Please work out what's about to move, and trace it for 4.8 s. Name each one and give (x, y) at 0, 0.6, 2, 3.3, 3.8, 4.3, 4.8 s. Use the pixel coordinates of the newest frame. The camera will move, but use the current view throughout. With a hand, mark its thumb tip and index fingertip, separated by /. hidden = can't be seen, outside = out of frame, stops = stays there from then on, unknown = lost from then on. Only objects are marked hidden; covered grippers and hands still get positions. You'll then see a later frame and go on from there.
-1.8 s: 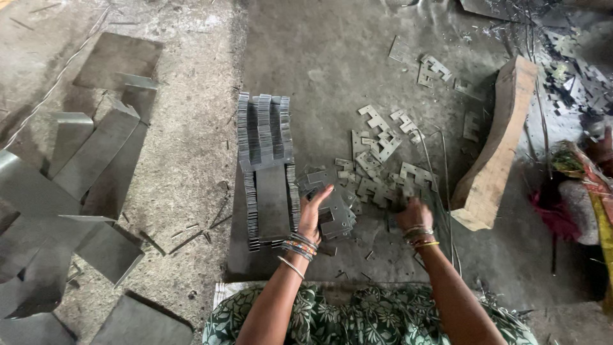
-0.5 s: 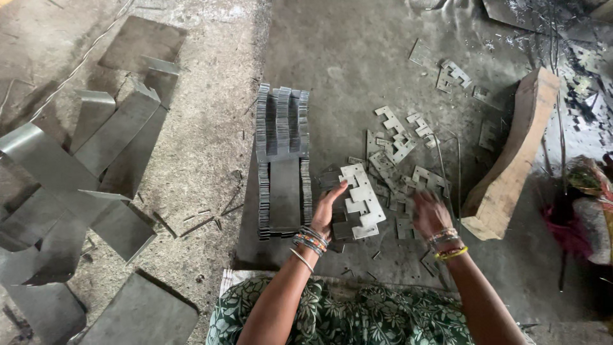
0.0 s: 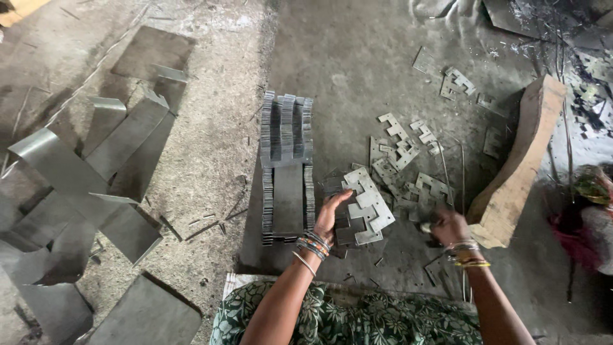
bunch of E-shaped metal plates: (362, 206) (330, 184) (280, 167) (284, 172) (283, 175) hidden hidden
left hand: (346, 194)/(351, 193) (337, 193)/(325, 177) (271, 180)/(240, 142) (273, 185)/(256, 143) (275, 186)/(250, 145) (355, 215)/(341, 194) (340, 255)/(337, 239)
right hand: (424, 217)/(421, 201) (355, 201)/(347, 184) (286, 180)/(323, 144) (283, 183)/(314, 139) (292, 183)/(317, 140) (412, 209)/(410, 189) (438, 264)/(440, 263)

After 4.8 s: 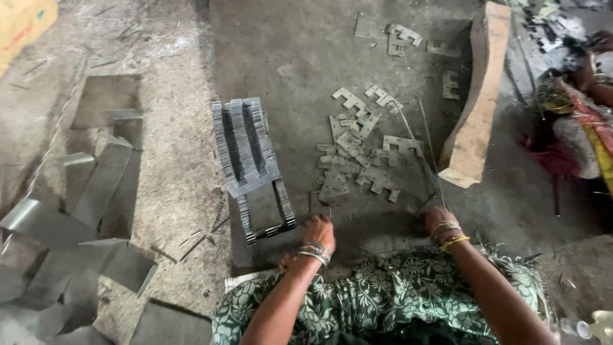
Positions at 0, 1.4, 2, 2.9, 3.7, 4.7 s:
bunch of E-shaped metal plates: hidden (320, 201) (326, 194) (324, 189) (322, 193) (318, 187)
left hand: (330, 234)/(323, 220) (301, 173)/(325, 188) (319, 175)/(323, 168) (313, 173)/(313, 168) (320, 177)/(319, 164) (301, 167)/(302, 163)
right hand: (419, 216)/(421, 215) (352, 195)/(346, 173) (355, 191)/(356, 180) (362, 197)/(362, 179) (364, 181)/(363, 166) (335, 157)/(337, 153)

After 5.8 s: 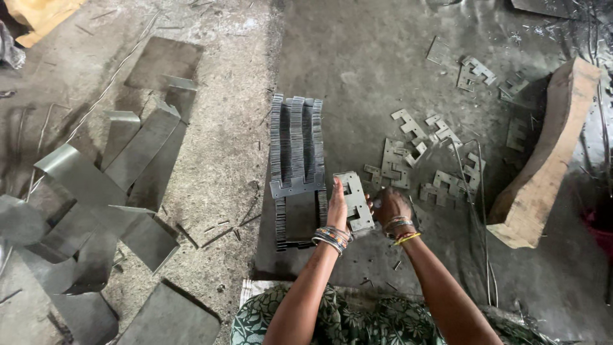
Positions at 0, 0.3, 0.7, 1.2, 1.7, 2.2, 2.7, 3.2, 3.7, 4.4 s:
bunch of E-shaped metal plates: (353, 203) (353, 204) (357, 207) (360, 209) (365, 209) (359, 206) (355, 196) (354, 202) (354, 200) (358, 197)
left hand: (332, 178)/(353, 180) (338, 177)/(338, 174) (331, 179)/(367, 189) (346, 178)/(361, 184) (340, 179)/(377, 193) (337, 180)/(363, 188) (330, 179)/(331, 177) (331, 178)/(358, 182) (333, 178)/(335, 176) (334, 180)/(342, 182)
right hand: (371, 195)/(381, 191) (388, 193)/(392, 187) (385, 244)/(406, 237) (406, 239)/(417, 219) (405, 220)/(404, 190) (412, 191)/(410, 181) (378, 155)/(398, 146) (382, 206)/(374, 184) (393, 176)/(400, 168) (391, 190)/(396, 163)

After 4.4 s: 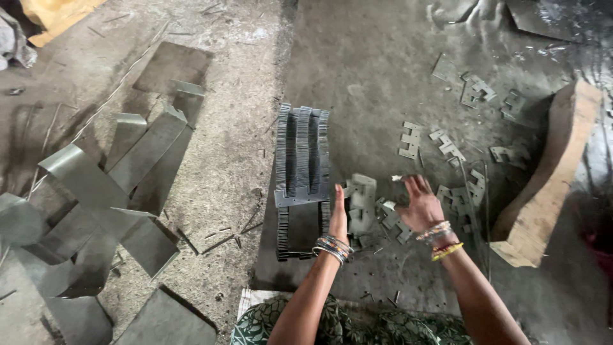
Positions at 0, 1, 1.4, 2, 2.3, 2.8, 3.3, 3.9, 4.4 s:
left hand: (336, 191)/(343, 193) (344, 188)/(365, 196) (349, 189)/(369, 196) (353, 193)/(376, 205) (356, 191)/(371, 198) (353, 191)/(374, 197) (357, 195)/(362, 197) (356, 192)/(370, 195) (355, 195)/(355, 188)
right hand: (394, 204)/(399, 176) (376, 238)/(369, 230) (373, 248)/(376, 244) (440, 203)/(456, 184) (431, 179)/(468, 164) (431, 197)/(448, 185) (404, 231)/(412, 208) (411, 207)/(425, 183) (407, 187)/(411, 179)

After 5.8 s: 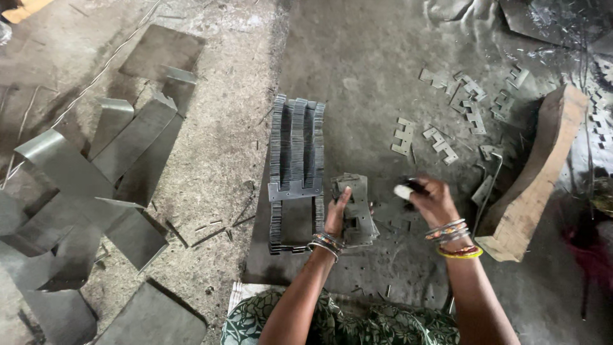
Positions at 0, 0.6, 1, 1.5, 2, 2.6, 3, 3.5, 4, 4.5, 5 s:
bunch of E-shaped metal plates: (354, 210) (355, 205) (347, 206) (346, 202) (351, 205) (355, 213) (326, 202) (294, 193) (293, 192) hidden hidden
long hooked metal wire rods: (481, 213) (481, 213) (481, 213) (481, 213) (481, 213) (481, 213) (481, 213) (481, 213) (481, 213) (481, 213) (489, 226)
left hand: (348, 189)/(358, 191) (348, 194)/(354, 190) (350, 193)/(356, 192) (341, 185)/(353, 188) (344, 188)/(356, 192) (365, 207)/(364, 197) (324, 216)/(322, 191) (284, 208)/(246, 171) (282, 210)/(260, 166) (293, 205)/(256, 157) outside
right hand: (401, 190)/(400, 181) (404, 214)/(402, 202) (368, 286)/(361, 280) (348, 279)/(343, 269) (429, 212)/(437, 205) (382, 209)/(377, 173) (327, 217)/(342, 181) (305, 209)/(331, 174) (301, 214)/(325, 172) (380, 265)/(397, 255) (442, 262)/(468, 254)

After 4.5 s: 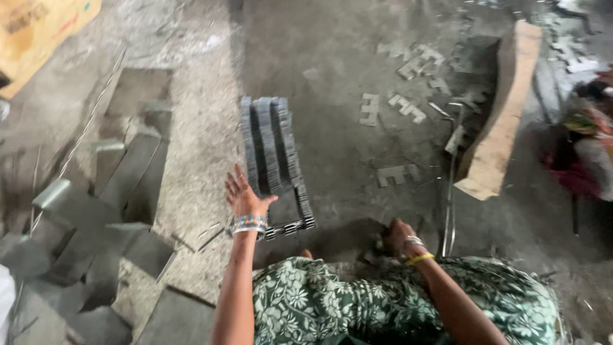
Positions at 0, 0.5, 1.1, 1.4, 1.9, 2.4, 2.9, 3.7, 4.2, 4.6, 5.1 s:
long hooked metal wire rods: (451, 182) (461, 170) (458, 161) (446, 172) (428, 137) (459, 146) (465, 138) (467, 113) (492, 77) (462, 112) (440, 94)
left hand: (280, 193)/(235, 158) (477, 324)/(525, 267) outside (370, 206)/(364, 183) (350, 200)/(346, 189) (355, 202)/(350, 188) (358, 203)/(353, 190) (356, 203)/(351, 187) (360, 196)/(353, 182) (361, 209)/(356, 196) (359, 207)/(354, 189)
right hand: (375, 231)/(389, 219) (430, 214)/(452, 201) (441, 206)/(448, 201) (423, 198)/(432, 192) (418, 195)/(432, 182) (419, 179)/(442, 176) (428, 177)/(446, 168) (449, 142)/(459, 137) (470, 92)/(475, 99) (459, 150)/(470, 142) (426, 138)/(438, 132)

